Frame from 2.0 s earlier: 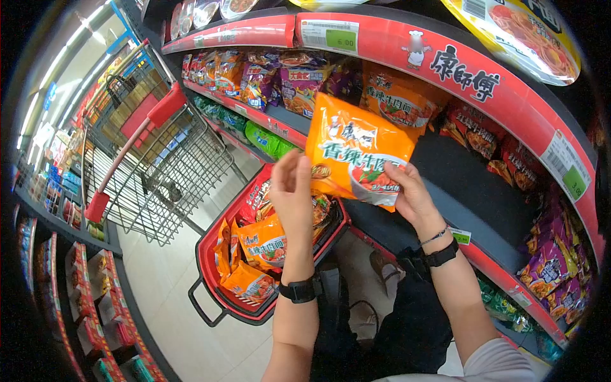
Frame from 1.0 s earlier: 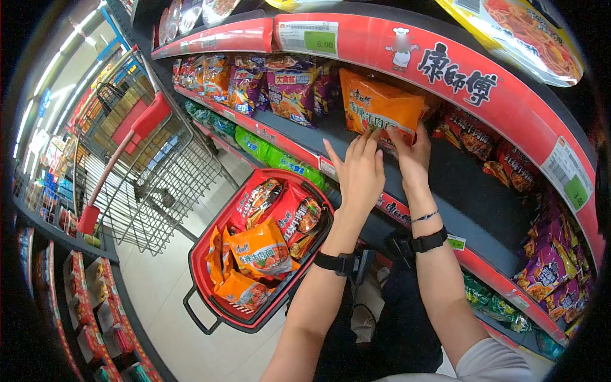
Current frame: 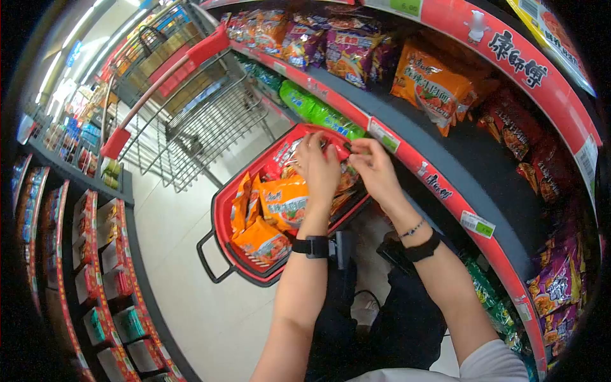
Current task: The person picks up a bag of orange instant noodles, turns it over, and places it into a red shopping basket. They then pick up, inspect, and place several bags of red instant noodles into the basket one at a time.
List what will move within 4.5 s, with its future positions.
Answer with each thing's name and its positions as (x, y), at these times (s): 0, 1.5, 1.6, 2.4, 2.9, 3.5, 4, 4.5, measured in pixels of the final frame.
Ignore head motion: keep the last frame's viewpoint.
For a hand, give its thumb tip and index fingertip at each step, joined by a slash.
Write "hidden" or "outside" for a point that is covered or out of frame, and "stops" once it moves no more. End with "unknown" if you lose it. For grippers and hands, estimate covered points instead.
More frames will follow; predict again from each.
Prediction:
orange instant noodle bag: (284, 202) (320, 141) (327, 137) (378, 122) (393, 154) (403, 141) (381, 107) (430, 92)
left hand: (334, 148)/(324, 133) (266, 162)/(289, 146) (272, 158)/(295, 141) (308, 119)/(332, 101) (356, 121)/(363, 128) (397, 148)/(392, 134) (349, 116)/(369, 104) (421, 135)/(408, 108)
right hand: (351, 157)/(354, 143) (382, 147)/(366, 153) (387, 147)/(376, 150) (445, 129)/(436, 113) (429, 143)/(426, 132) (453, 127)/(440, 117) (409, 136)/(413, 116) (433, 115)/(445, 105)

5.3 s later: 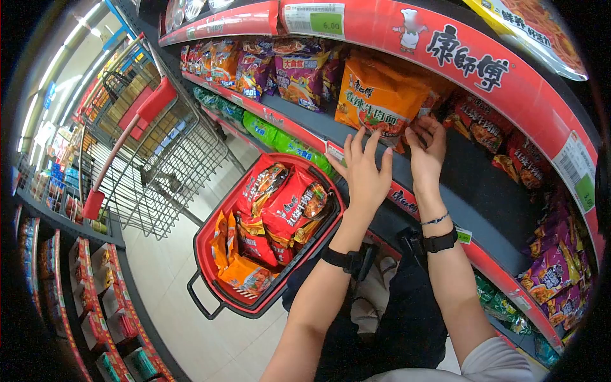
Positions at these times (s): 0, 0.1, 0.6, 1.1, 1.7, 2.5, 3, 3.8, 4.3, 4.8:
orange instant noodle bag: (245, 276) (245, 276) (245, 276) (245, 268) (264, 223) (320, 179) (306, 190) (368, 108) (367, 119) (365, 116)
left hand: (388, 154)/(376, 130) (387, 154)/(375, 133) (298, 195)/(282, 183) (215, 268)/(222, 260) (220, 241)/(225, 234) (263, 181)/(270, 179) (248, 184)/(256, 183) (311, 164)/(300, 148) (383, 180)/(359, 151) (366, 177)/(341, 157)
right hand: (408, 129)/(422, 119) (409, 130)/(422, 121) (310, 183)/(314, 170) (255, 274)/(256, 256) (277, 225)/(276, 213) (359, 185)/(350, 164) (349, 189)/(347, 179) (393, 149)/(413, 129) (395, 133)/(413, 129) (370, 159)/(382, 142)

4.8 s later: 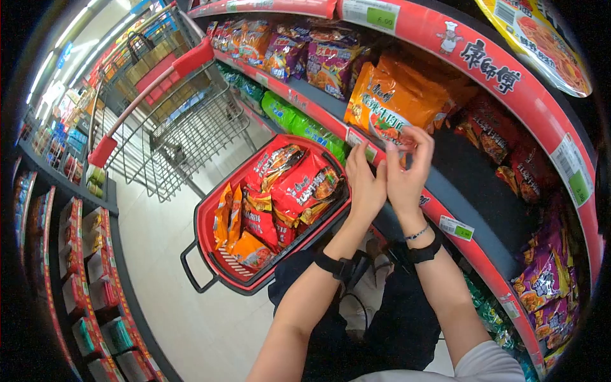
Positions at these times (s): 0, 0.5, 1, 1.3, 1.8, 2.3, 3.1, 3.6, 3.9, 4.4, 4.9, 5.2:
orange instant noodle bag: (222, 215) (222, 215) (223, 208) (214, 207) (289, 198) (339, 190) (401, 167) (424, 146) (402, 135) (395, 100) (414, 79) (415, 73)
left hand: (384, 163)/(363, 142) (286, 180)/(261, 187) (225, 218)/(214, 215) (208, 217)/(209, 214) (249, 214)/(245, 201) (285, 194)/(296, 187) (341, 156)/(356, 154) (357, 150)/(362, 146) (341, 143)/(344, 137) (367, 124)/(339, 112) (405, 98)/(359, 70) (414, 82)/(362, 61)
right hand: (393, 144)/(406, 130) (302, 180)/(303, 178) (252, 217)/(254, 212) (247, 211)/(250, 215) (317, 185)/(303, 183) (400, 178)/(384, 160) (445, 168)/(434, 160) (469, 160)/(458, 157) (455, 152)/(454, 139) (441, 147)/(448, 126) (441, 113)/(459, 99) (441, 104)/(465, 95)

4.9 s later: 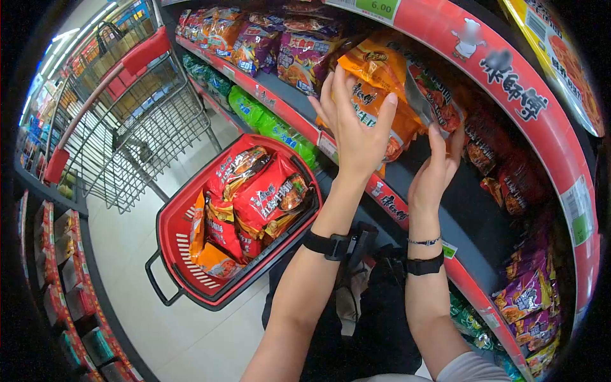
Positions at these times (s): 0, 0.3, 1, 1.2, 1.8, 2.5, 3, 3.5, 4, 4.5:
orange instant noodle bag: (406, 81) (406, 74) (428, 70) (428, 64) (424, 55) (422, 72) stops
orange instant noodle bag: (198, 225) (198, 225) (198, 225) (198, 225) (198, 225) (198, 225) (199, 211) (211, 193) (285, 181) (292, 165)
left hand: (393, 104)/(339, 67) (404, 85)/(343, 56) (412, 80)/(404, 67) (418, 74)/(403, 58) (421, 81)/(408, 69) (274, 148)/(262, 141) (207, 215)/(198, 211) (210, 198)/(213, 192) (241, 192)/(220, 185) (193, 192)/(201, 180)
right hand: (435, 125)/(455, 108) (435, 113)/(460, 103) (437, 97)/(475, 80) (440, 93)/(455, 82) (452, 94)/(463, 84) (294, 185)/(298, 165) (250, 225)/(253, 216) (257, 198)/(258, 201) (306, 178)/(297, 169) (334, 173)/(319, 157)

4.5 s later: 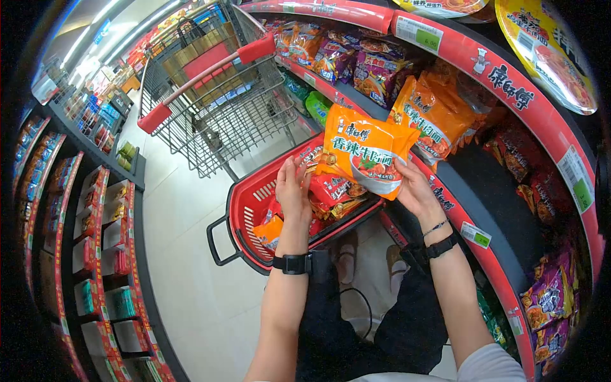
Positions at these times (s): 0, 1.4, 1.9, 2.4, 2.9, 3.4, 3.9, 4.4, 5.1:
orange instant noodle bag: (368, 151) (475, 105) (456, 84) (454, 82) (454, 89) stops
orange instant noodle bag: (269, 232) (269, 232) (269, 232) (269, 232) (269, 232) (269, 232) (263, 231) (259, 217) (354, 156)
left hand: (285, 161)/(291, 155) (463, 139)/(456, 113) (466, 125)/(458, 100) (460, 118)/(450, 96) (440, 129)/(420, 106) (359, 152)/(341, 138) (270, 214)/(261, 226) (253, 190)/(252, 186) (298, 159)/(298, 155)
right hand: (398, 159)/(387, 148) (494, 124)/(487, 117) (473, 98)/(482, 96) (467, 100)/(485, 95) (453, 119)/(476, 106) (374, 157)/(367, 156) (306, 198)/(307, 198) (302, 207)/(310, 187) (369, 165)/(363, 155)

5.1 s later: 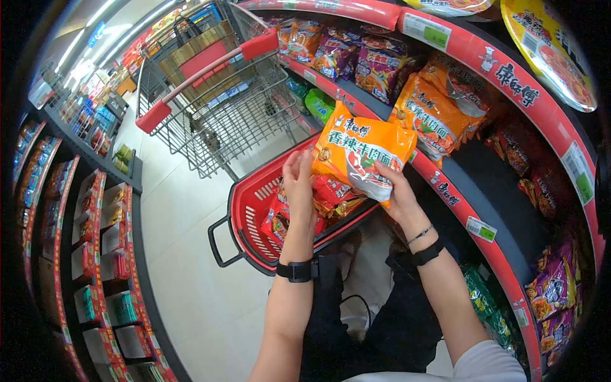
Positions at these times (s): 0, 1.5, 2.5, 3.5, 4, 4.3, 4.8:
orange instant noodle bag: (363, 153) (410, 167) (395, 147) (392, 148) (392, 145) (395, 149) (395, 150)
left hand: (304, 157)/(303, 153) (360, 139)/(365, 136) (282, 236)/(451, 212) (255, 263)/(405, 246) (246, 221)/(349, 188) (312, 145)/(332, 136) (357, 138)/(345, 130)
right hand: (378, 162)/(370, 152) (453, 157)/(437, 147) (413, 165)/(412, 151) (411, 164)/(410, 150) (409, 167)/(408, 157) (408, 165)/(405, 154) unknown

